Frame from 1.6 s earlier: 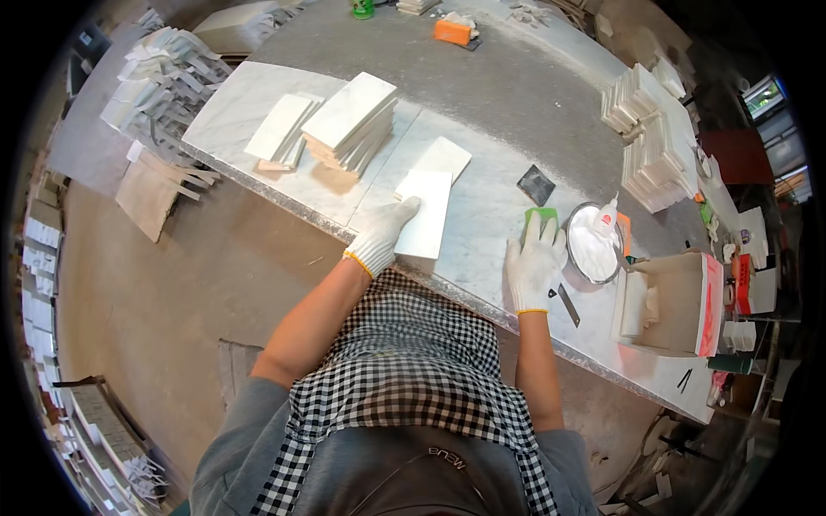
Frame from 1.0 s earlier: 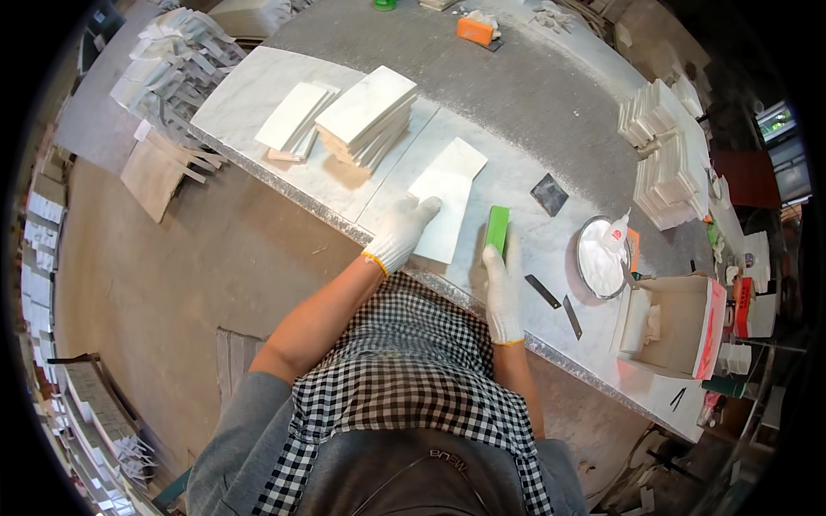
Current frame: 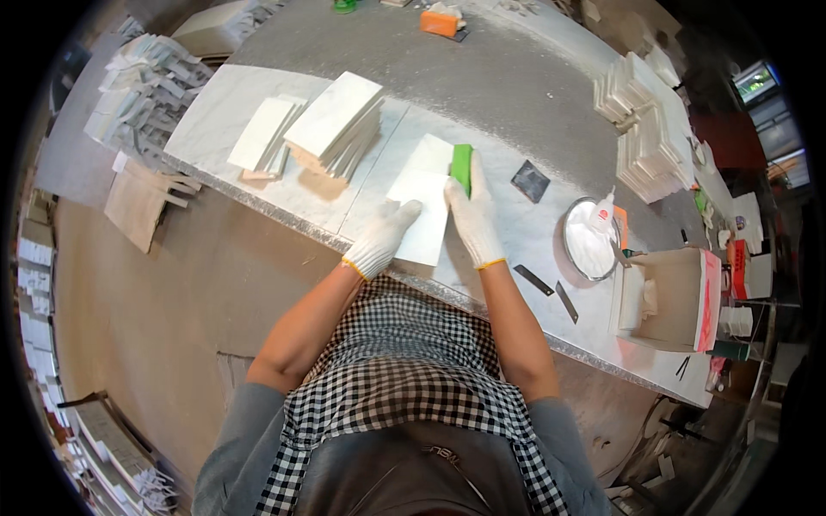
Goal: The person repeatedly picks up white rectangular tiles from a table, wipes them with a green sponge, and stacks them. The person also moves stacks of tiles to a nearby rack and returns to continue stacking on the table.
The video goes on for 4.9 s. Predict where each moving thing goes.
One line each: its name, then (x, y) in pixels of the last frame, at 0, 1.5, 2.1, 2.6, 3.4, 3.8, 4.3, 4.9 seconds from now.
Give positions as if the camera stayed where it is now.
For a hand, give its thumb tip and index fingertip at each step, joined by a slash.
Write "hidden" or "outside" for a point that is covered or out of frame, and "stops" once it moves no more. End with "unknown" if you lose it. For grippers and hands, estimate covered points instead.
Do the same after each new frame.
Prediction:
green sponge block: (461, 169) (482, 171) (437, 228) (467, 157) (470, 160) (437, 209) (438, 213) (506, 207)
white rectangular tile: (425, 221) (439, 210) (417, 184) (426, 216) (417, 207) (405, 183) (415, 189) (414, 218)
left hand: (415, 205)/(415, 213) (432, 197)/(429, 199) (413, 174)/(404, 182) (425, 216)/(406, 221) (409, 198)/(404, 211) (404, 171)/(405, 180) (410, 185)/(404, 197) (401, 209)/(408, 207)
right hand: (457, 187)/(481, 157) (472, 189)/(500, 159) (431, 248)/(456, 207) (461, 180)/(483, 144) (466, 183)/(490, 152) (429, 229)/(456, 191) (429, 234)/(454, 196) (444, 231)/(480, 189)

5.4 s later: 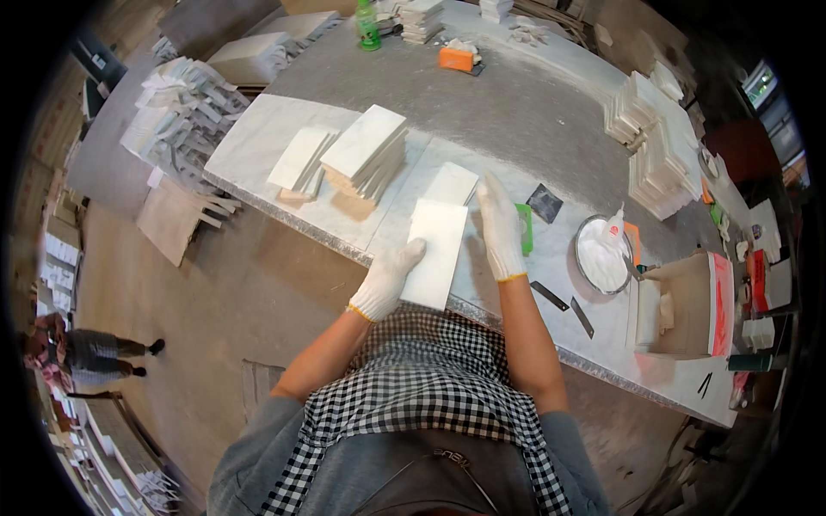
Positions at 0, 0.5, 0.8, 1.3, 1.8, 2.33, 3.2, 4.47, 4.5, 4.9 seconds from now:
green sponge block: (524, 228) (524, 228) (524, 228) (524, 228) (524, 228) (509, 216) (456, 192) (386, 170) (395, 154) (386, 163)
white rectangular tile: (434, 253) (417, 224) (419, 250) (411, 224) (413, 227) (373, 186) (380, 140) stops
left hand: (422, 239)/(429, 234) (390, 218)/(404, 211) (349, 208)/(378, 214) (373, 225)/(399, 224) (380, 232)/(400, 226) (348, 191)/(362, 183) (344, 133)/(328, 131) (387, 121)/(378, 101) stops
right hand: (475, 187)/(487, 179) (448, 253)/(440, 246) (466, 245)/(455, 245) (459, 225)/(439, 220) (399, 251)/(398, 227) (488, 217)/(512, 194) (449, 187)/(459, 174) (385, 166)/(398, 129) (386, 163)/(400, 127) (380, 174)/(391, 137)

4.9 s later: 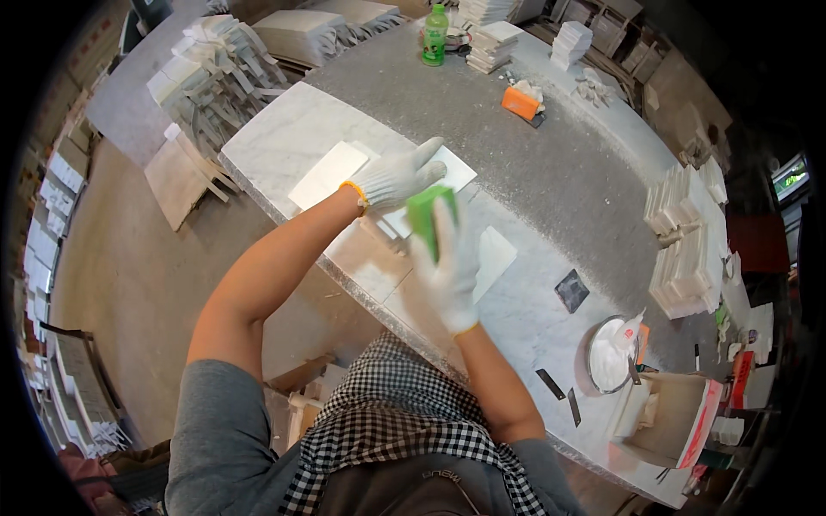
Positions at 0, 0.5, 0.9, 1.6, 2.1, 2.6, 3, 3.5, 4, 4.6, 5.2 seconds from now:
green sponge block: (429, 219) (454, 198) (441, 208) (468, 194) (450, 211) (434, 226) (439, 208) (407, 229) (552, 235) (557, 272) (557, 272)
right hand: (421, 235)/(445, 196) (443, 213)/(468, 178) (431, 224)/(452, 187) (449, 204)/(484, 178) (432, 221)/(474, 197) (412, 241)/(455, 207) (420, 227)/(454, 187) (394, 253)/(413, 207) (543, 242)/(567, 222) (421, 201)/(454, 168) (405, 307)/(410, 285)

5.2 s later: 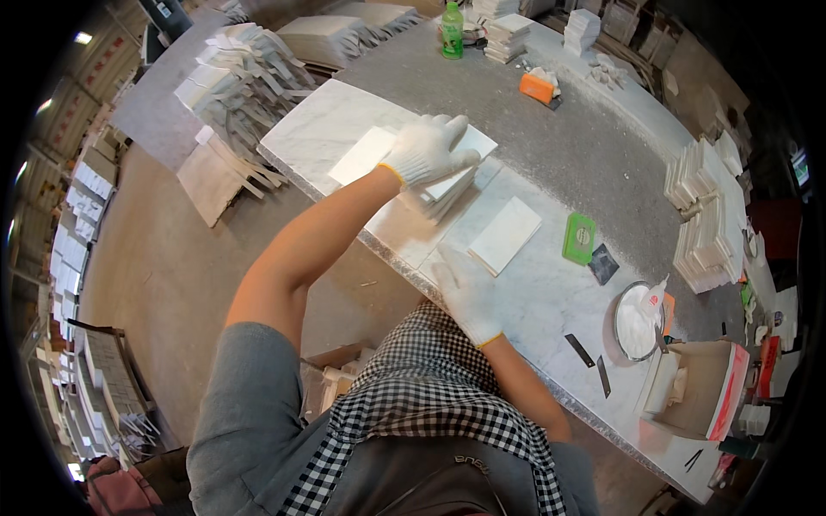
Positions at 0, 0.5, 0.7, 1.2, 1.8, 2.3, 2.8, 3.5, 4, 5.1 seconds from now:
white rectangular tile: (453, 161) (458, 141) (457, 150) (476, 185) (446, 151) (441, 162) stops
white rectangular tile: (505, 235) (505, 235) (505, 235) (505, 235) (505, 235) (505, 235) (505, 235) (519, 242) (513, 248) (504, 261)
left hand: (472, 155)/(455, 127) (476, 155)/(450, 131) (483, 148)/(454, 135) (495, 208)/(461, 139) (473, 167)/(436, 133) (494, 184)/(485, 169) (470, 254)/(475, 251) (485, 262)/(487, 257) (498, 266)/(502, 248) (485, 271)/(489, 261)
right hand: (438, 270)/(442, 251) (461, 272)/(463, 254) (471, 264)/(469, 250) (468, 233)/(463, 227) (480, 264)/(489, 247) (512, 276)/(515, 260) (514, 270)/(510, 258) (525, 271)/(519, 270) (518, 284)/(508, 277) (504, 294)/(501, 280)

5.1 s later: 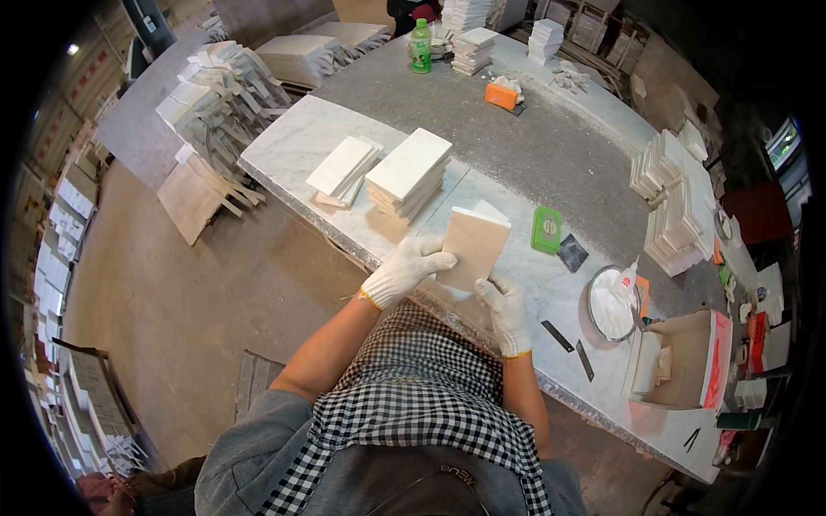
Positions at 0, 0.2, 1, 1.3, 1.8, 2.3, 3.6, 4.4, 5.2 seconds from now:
white rectangular tile: (472, 250) (471, 249) (465, 251) (462, 252) (457, 254) (458, 253) (428, 253) (437, 268) (455, 272)
left hand: (455, 258)/(459, 251) (453, 258)/(458, 253) (440, 243)/(451, 250) (438, 241)/(454, 239) (435, 239)/(451, 239) (447, 250)/(456, 253) (390, 224)/(443, 227) (408, 230)/(451, 231) (414, 243)/(438, 263)
right hand: (476, 282)/(472, 271) (476, 281)/(472, 270) (484, 279)/(476, 292) (489, 274)/(475, 290) (488, 276)/(474, 289) (479, 279)/(468, 276) (412, 309)/(423, 273) (439, 290)/(473, 247) (488, 249)/(479, 251)

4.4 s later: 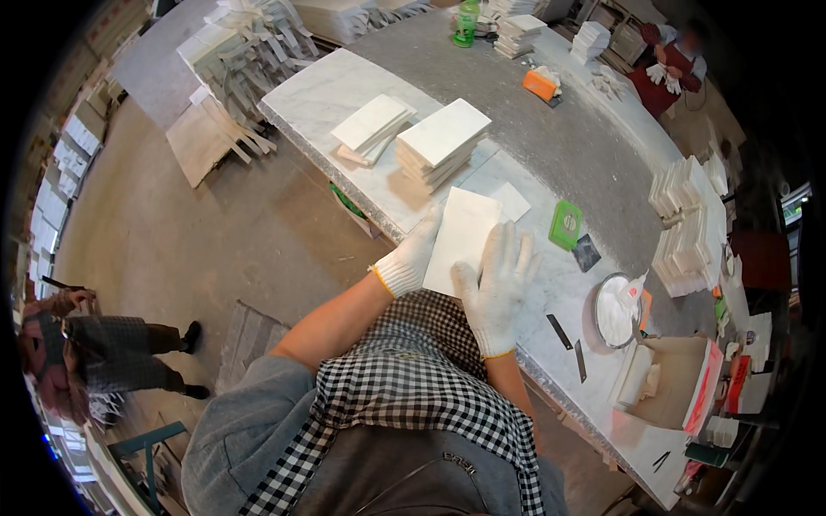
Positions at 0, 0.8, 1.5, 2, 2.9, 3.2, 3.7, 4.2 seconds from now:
white rectangular tile: (462, 243) (476, 249) (442, 228) (438, 226) (370, 115) stops
white rectangular tile: (508, 205) (508, 205) (508, 205) (508, 205) (508, 205) (508, 205) (508, 205) (517, 231)
left hand: (435, 198)/(476, 208) (436, 213)/(456, 238) (416, 212)/(467, 225) (400, 204)/(462, 222) (352, 107)/(336, 109) (358, 167)/(343, 167) (463, 210)/(467, 202) (491, 214)/(483, 226)
right hand: (457, 265)/(499, 227) (512, 233)/(501, 233) (481, 240)/(480, 222) (488, 245)/(490, 228) (480, 271)/(479, 261) (462, 274)/(461, 266) (501, 246)/(509, 235) (508, 235)/(500, 234)

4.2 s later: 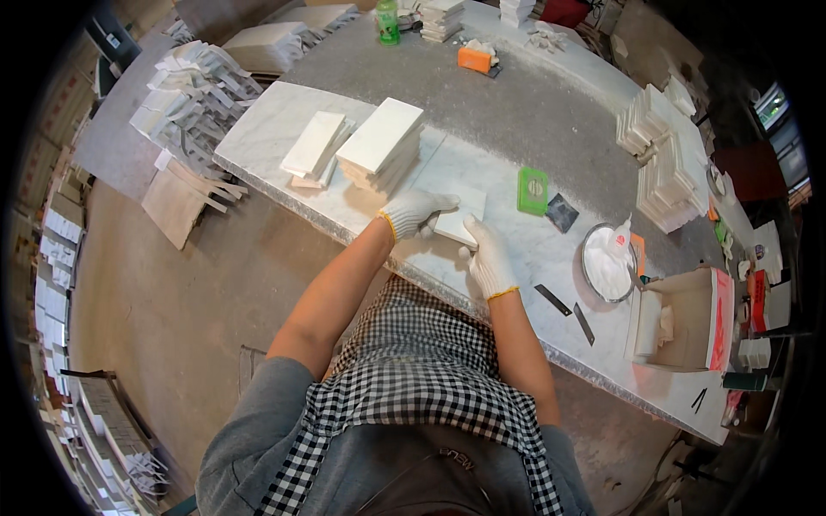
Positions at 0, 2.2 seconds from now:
white rectangular tile: (460, 215) (439, 218)
left hand: (452, 202)/(448, 216) (433, 253)/(437, 251)
right hand: (474, 218)/(467, 220) (461, 237)/(456, 222)

